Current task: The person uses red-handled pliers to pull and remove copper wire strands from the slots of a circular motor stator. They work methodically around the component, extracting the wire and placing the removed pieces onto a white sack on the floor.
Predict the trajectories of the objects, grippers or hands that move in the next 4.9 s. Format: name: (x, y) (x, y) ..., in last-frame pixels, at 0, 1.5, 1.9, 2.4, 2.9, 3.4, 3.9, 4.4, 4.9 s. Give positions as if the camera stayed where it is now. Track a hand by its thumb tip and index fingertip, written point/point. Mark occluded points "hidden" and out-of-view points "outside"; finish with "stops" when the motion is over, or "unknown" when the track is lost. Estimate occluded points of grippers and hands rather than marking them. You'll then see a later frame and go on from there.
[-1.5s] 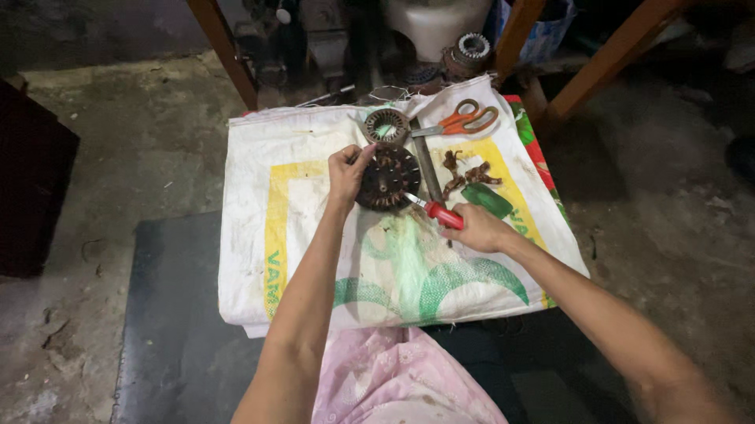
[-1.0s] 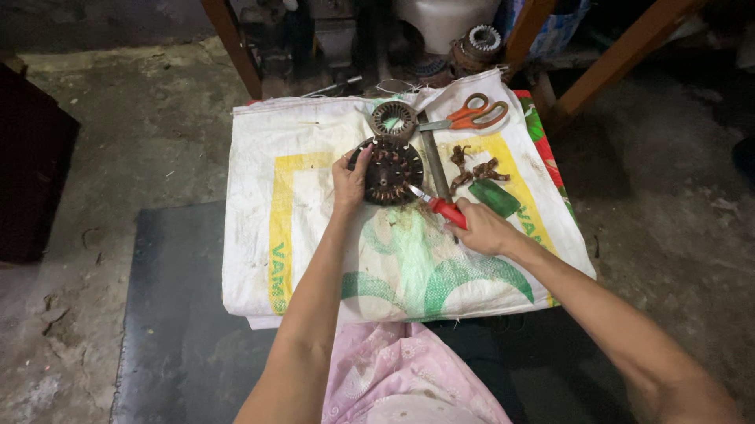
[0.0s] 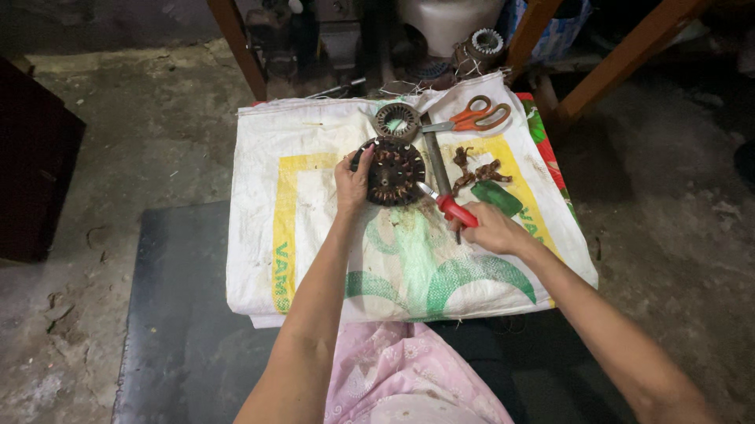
right hand: (469, 236)/(460, 231) (449, 222)/(459, 205) (436, 219)/(462, 231) (439, 236)/(463, 229) (439, 238)/(467, 228) (458, 230)/(462, 232) (463, 238)/(466, 217) (476, 235)/(470, 229) (471, 239)/(458, 235)

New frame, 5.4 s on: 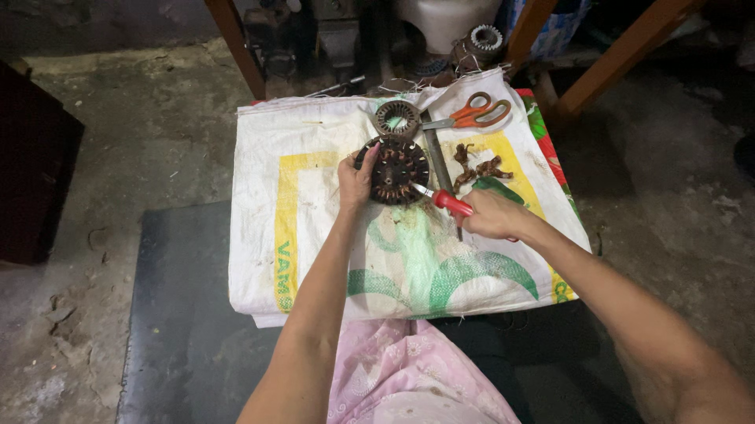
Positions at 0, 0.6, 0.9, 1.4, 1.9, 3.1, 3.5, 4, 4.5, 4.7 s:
right hand: (473, 224)/(464, 225) (467, 226)/(463, 225) (461, 219)/(464, 207) (448, 228)/(474, 222) (449, 226)/(474, 217) (469, 239)/(464, 234) (471, 237)/(461, 236) (472, 229)/(460, 231) (474, 216)/(474, 217) (473, 212)/(462, 216)

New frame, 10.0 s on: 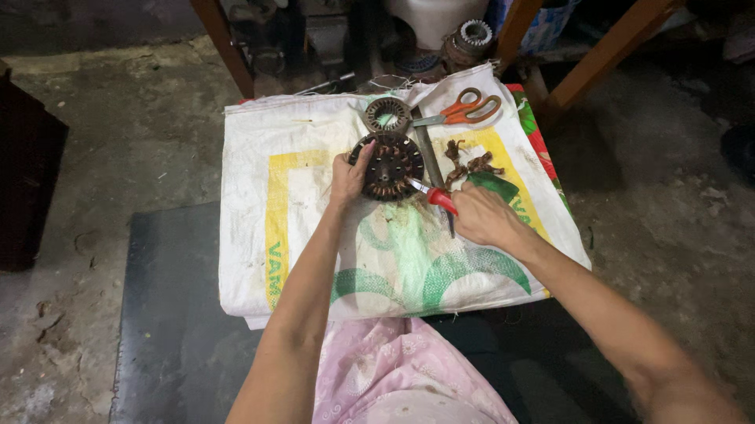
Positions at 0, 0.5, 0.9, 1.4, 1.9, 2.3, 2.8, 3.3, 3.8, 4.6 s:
right hand: (467, 214)/(471, 214) (468, 215)/(471, 214) (472, 217)/(471, 215) (458, 222)/(451, 222) (466, 217)/(463, 217) (458, 207)/(432, 214) (470, 229)/(466, 222) (453, 228)/(459, 220) (455, 216)/(464, 215) (454, 222)/(457, 217)

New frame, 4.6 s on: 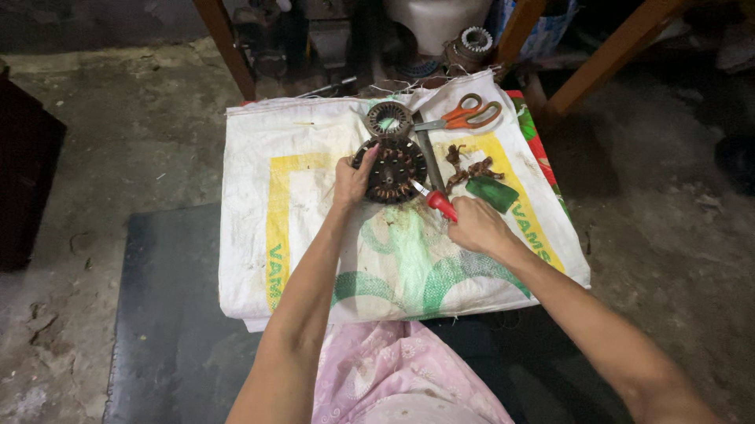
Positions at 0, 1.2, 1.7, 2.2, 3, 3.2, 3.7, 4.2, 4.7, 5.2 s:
right hand: (459, 225)/(461, 221) (445, 227)/(466, 218) (441, 233)/(447, 233) (479, 230)/(473, 218) (460, 233)/(463, 226) (459, 230)/(461, 227) (462, 227)/(468, 228) (463, 221)/(468, 216) (468, 224)/(467, 223) (450, 230)/(461, 201)

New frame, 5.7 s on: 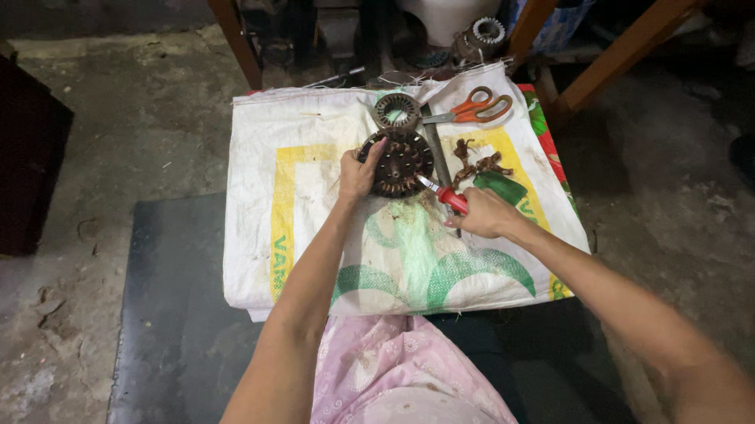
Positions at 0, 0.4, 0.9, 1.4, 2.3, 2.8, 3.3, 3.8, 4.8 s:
right hand: (447, 224)/(471, 213) (448, 230)/(471, 220) (457, 226)/(469, 223) (465, 231)/(462, 222) (472, 229)/(465, 224) (470, 229)/(473, 222) (462, 227)/(467, 223) (471, 228)/(472, 224) (453, 223)/(467, 204)

